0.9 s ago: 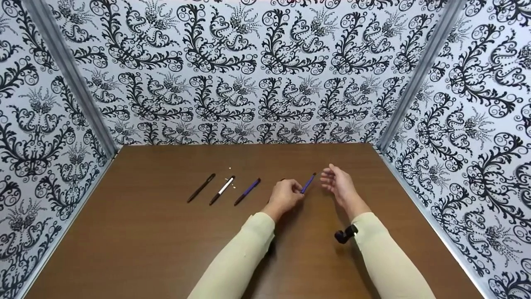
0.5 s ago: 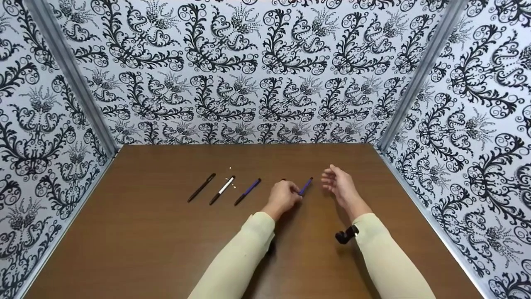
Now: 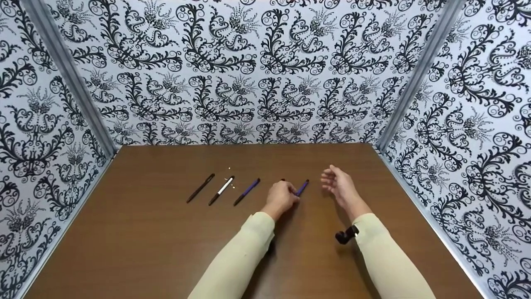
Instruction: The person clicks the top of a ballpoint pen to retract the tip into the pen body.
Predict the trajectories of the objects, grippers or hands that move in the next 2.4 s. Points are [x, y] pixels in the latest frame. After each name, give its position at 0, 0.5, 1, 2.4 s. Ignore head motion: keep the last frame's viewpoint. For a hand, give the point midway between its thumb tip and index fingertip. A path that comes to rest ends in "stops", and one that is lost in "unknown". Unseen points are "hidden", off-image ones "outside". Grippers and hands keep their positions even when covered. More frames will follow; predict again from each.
left hand: [300, 199] [299, 201] [300, 203] [276, 189]

